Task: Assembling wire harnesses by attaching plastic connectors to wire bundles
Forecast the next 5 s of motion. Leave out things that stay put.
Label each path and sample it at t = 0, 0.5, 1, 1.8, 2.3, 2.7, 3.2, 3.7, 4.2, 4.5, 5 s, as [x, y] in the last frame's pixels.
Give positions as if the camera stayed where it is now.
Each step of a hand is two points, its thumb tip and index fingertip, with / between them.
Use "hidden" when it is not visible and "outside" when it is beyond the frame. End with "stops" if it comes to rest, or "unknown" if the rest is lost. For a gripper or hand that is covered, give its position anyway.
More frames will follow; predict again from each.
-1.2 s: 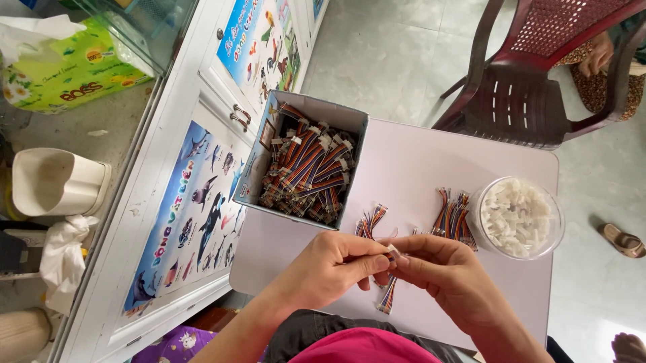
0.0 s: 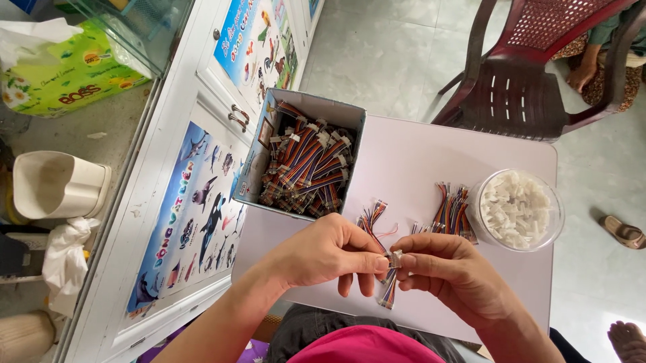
multicolored wire harness with white connector: [390, 262] [391, 262] [389, 263] [394, 255] [391, 256] [389, 257] [341, 166] hidden hidden hidden hidden
multicolored wire bundle: hidden hidden hidden hidden hidden hidden [456, 279] [456, 279] [443, 264] [443, 266] [453, 229]
small white plastic connectors: hidden hidden hidden hidden hidden hidden hidden hidden [503, 207] [527, 218] [525, 217]
bunch of loose multicolored wire bundles: [452, 212] [452, 212] [452, 212] [452, 212] [452, 212] [452, 212] [452, 212] [456, 206] [425, 200] stops
left hand: [388, 267]/[383, 282] [388, 268]/[386, 275] [389, 265]/[384, 277] [393, 242]/[378, 262] [386, 257]/[373, 277] [380, 254]/[366, 274] [341, 178]/[345, 172] [451, 261]/[464, 242] [424, 248]/[426, 248] [442, 263]/[440, 265] [446, 234]/[447, 229]
right hand: [405, 263]/[393, 249] [407, 264]/[394, 252] [397, 266]/[392, 259] [403, 257]/[396, 252] [401, 258]/[392, 250] [391, 257]/[383, 252] [486, 205]/[482, 199] [490, 211]/[493, 215] [495, 202]/[498, 222] [523, 189]/[530, 205] [527, 191]/[514, 194]

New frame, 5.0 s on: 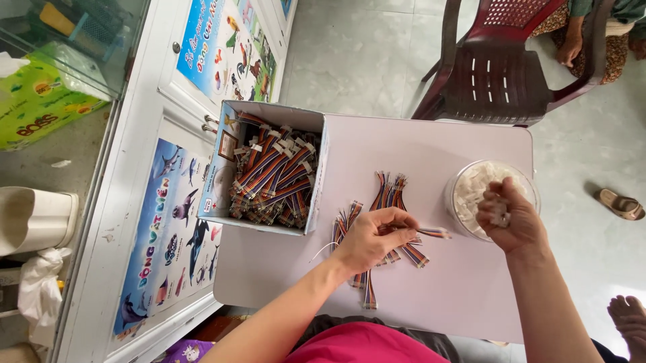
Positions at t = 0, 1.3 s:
multicolored wire bundle: [419, 231] [375, 227]
small white plastic connectors: [503, 207] [395, 260]
left hand: [416, 235]/[417, 230] [381, 219]/[391, 214]
right hand: [503, 180]/[491, 184] [385, 258]/[394, 276]

